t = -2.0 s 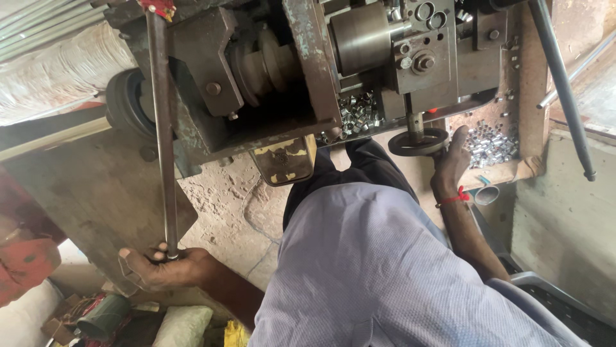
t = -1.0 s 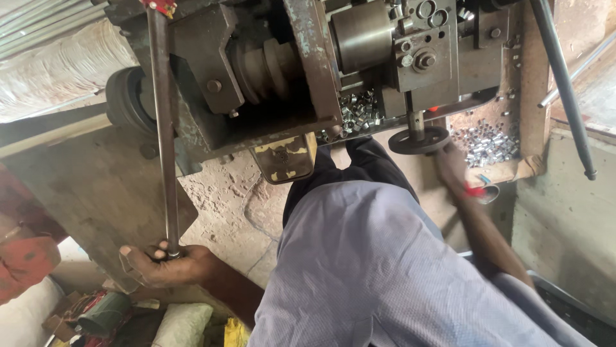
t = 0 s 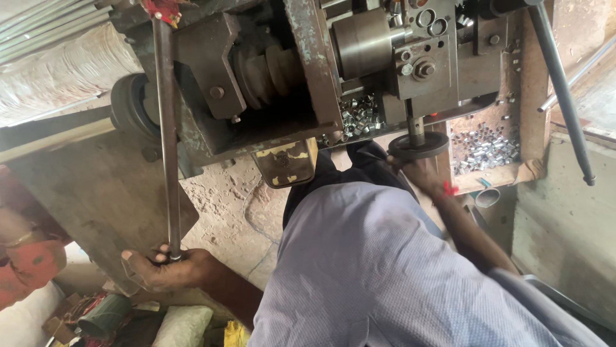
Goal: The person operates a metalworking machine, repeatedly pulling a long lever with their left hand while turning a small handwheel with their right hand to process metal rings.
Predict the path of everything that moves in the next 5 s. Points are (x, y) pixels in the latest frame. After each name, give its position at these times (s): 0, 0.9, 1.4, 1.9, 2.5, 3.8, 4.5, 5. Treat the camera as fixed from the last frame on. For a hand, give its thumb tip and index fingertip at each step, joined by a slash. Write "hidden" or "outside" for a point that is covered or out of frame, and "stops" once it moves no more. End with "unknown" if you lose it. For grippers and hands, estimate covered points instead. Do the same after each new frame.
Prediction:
left hand: (149, 251)/(123, 250) (132, 258)/(136, 247) (144, 255)/(130, 247) (170, 245)/(143, 253) (128, 259)/(132, 244) (127, 254)/(132, 245) (162, 252)/(139, 257) (153, 249)/(129, 250)
right hand: (401, 151)/(399, 146) (471, 117)/(440, 149) (395, 148)/(394, 139) (404, 139)/(396, 133) (399, 150)/(398, 149) (386, 146)/(389, 143) (406, 147)/(405, 140) (399, 152)/(399, 147)

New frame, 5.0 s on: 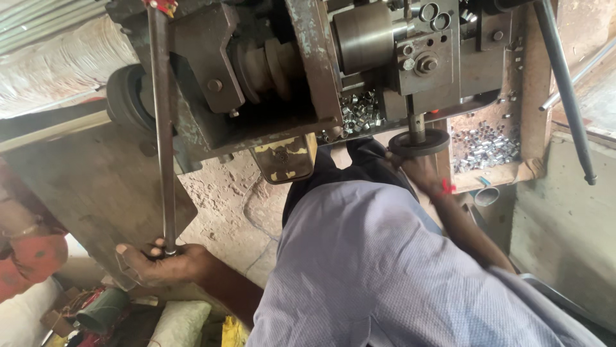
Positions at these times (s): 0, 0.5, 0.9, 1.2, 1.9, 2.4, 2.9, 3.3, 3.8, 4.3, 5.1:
left hand: (150, 244)/(126, 245) (127, 251)/(131, 244) (139, 251)/(128, 242) (142, 248)/(127, 243) (164, 241)/(143, 246) (151, 242)/(126, 247) (144, 245)/(125, 243) (132, 253)/(133, 239) (126, 252)/(133, 243) (172, 243)/(149, 250) (141, 250)/(125, 244)
right hand: (399, 149)/(399, 144) (467, 121)/(434, 130) (470, 116)/(433, 128) (414, 138)/(409, 149) (403, 133)/(396, 129) (413, 139)/(411, 136) (467, 120)/(435, 140) (471, 116)/(434, 137) (388, 146)/(389, 144) (405, 143)/(403, 141) (416, 142)/(404, 152)

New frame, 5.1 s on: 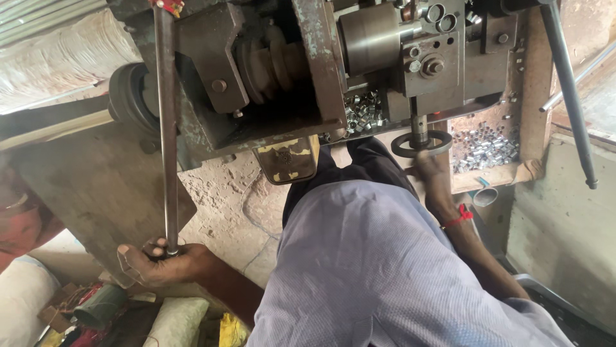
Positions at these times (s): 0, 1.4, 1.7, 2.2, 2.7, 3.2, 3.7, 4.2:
left hand: (141, 249)/(126, 243) (154, 244)/(132, 246) (173, 242)/(152, 249) (129, 252)/(135, 238) (125, 248)/(129, 241) (126, 249)/(132, 241) (128, 250)/(130, 241) (170, 242)/(147, 248)
right hand: (418, 143)/(405, 153) (429, 147)/(419, 150) (402, 139)/(395, 134) (421, 143)/(414, 137) (465, 126)/(433, 133) (474, 116)/(442, 146) (382, 152)/(388, 142) (403, 134)/(403, 130)

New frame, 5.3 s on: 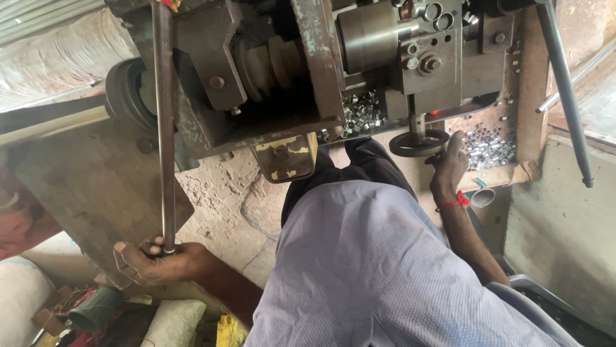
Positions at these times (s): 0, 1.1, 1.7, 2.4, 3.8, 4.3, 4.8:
left hand: (130, 251)/(124, 238) (147, 242)/(127, 242) (145, 242)/(123, 241) (136, 250)/(130, 241) (165, 241)/(146, 243) (122, 248)/(133, 242) (124, 249)/(131, 238)
right hand: (465, 126)/(433, 132) (422, 147)/(411, 153) (399, 151)/(401, 143) (466, 126)/(432, 140) (395, 142)/(393, 139) (416, 142)/(412, 139) (461, 128)/(433, 146)

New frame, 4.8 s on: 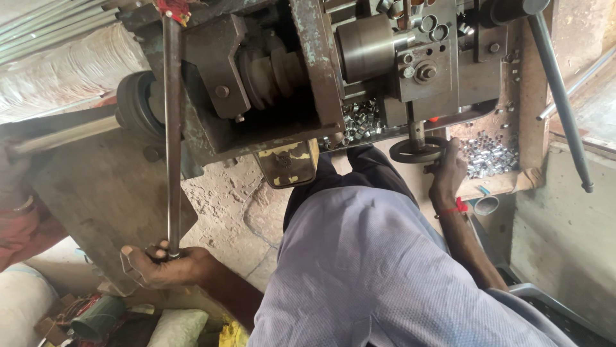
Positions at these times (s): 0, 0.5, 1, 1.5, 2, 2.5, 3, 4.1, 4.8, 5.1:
left hand: (129, 254)/(136, 244) (129, 254)/(137, 244) (135, 257)/(137, 243) (174, 244)/(153, 251) (126, 248)/(136, 246) (128, 249)/(134, 245) (127, 251)/(132, 244) (149, 233)/(119, 246) (126, 251)/(134, 244) (130, 254)/(136, 244)
right hand: (461, 135)/(433, 153) (474, 125)/(443, 148) (386, 152)/(396, 152) (397, 148)/(395, 137) (421, 148)/(416, 149) (466, 130)/(435, 139) (472, 123)/(441, 152) (393, 147)/(393, 146) (453, 135)/(430, 138) (468, 127)/(433, 139)

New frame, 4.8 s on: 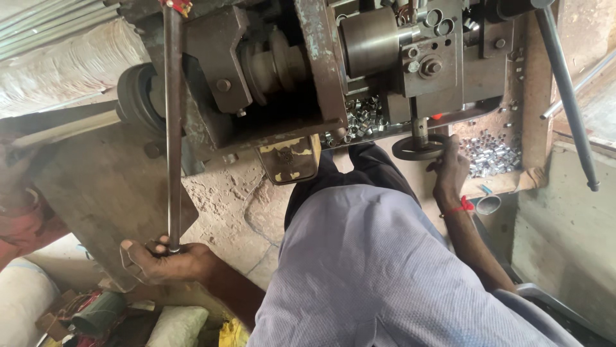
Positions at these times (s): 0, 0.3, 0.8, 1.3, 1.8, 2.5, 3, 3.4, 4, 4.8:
left hand: (127, 246)/(134, 240) (131, 249)/(136, 240) (128, 247)/(135, 239) (149, 246)/(134, 238) (124, 247)/(134, 241) (129, 250)/(132, 240) (126, 248)/(135, 242) (144, 249)/(135, 240) (177, 239)/(148, 245) (130, 251)/(130, 241)
right hand: (457, 133)/(433, 136) (471, 125)/(436, 137) (438, 137)/(418, 146) (404, 162)/(402, 172) (400, 156)/(407, 144) (464, 130)/(436, 135) (470, 122)/(435, 135) (397, 145)/(404, 143) (404, 141)/(399, 135) (422, 144)/(409, 153)

